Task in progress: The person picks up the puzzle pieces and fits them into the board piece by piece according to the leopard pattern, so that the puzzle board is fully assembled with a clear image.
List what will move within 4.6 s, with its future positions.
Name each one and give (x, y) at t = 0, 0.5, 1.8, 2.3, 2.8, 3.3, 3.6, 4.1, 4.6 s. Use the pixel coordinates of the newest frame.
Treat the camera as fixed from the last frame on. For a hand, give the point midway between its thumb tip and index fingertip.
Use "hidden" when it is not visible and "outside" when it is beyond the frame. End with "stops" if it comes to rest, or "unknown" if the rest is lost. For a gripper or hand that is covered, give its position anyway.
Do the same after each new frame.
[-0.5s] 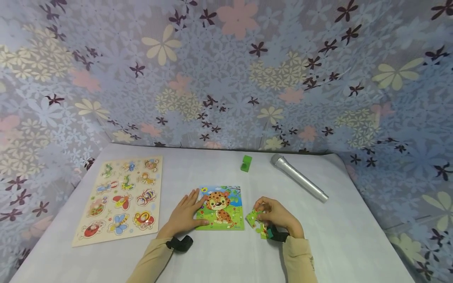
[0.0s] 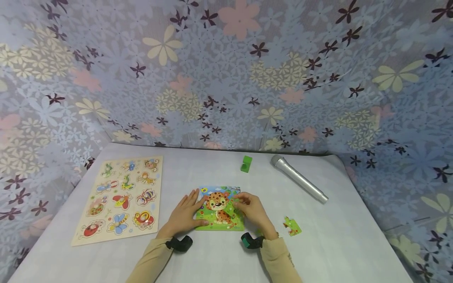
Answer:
green grass puzzle piece: (229, 209) (211, 215) (204, 225) stops
orange leopard body puzzle piece: (267, 233) (267, 233) (267, 233) (267, 233) (270, 234) (268, 204) (241, 202) (222, 221) (221, 221)
green puzzle piece with brown patch: (292, 226) (292, 226) (292, 226) (291, 226) (284, 216) stops
right hand: (239, 200) (219, 208) (231, 201) (295, 211) (277, 229) (273, 208) (252, 203) (233, 212) (230, 214)

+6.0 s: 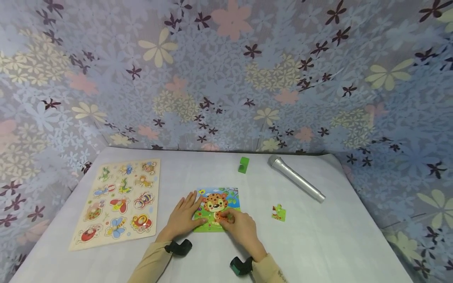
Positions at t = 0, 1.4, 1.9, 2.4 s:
green puzzle piece with brown patch: (279, 212) (282, 207) (255, 205) (234, 216)
right hand: (227, 217) (281, 209) (263, 200) (241, 206)

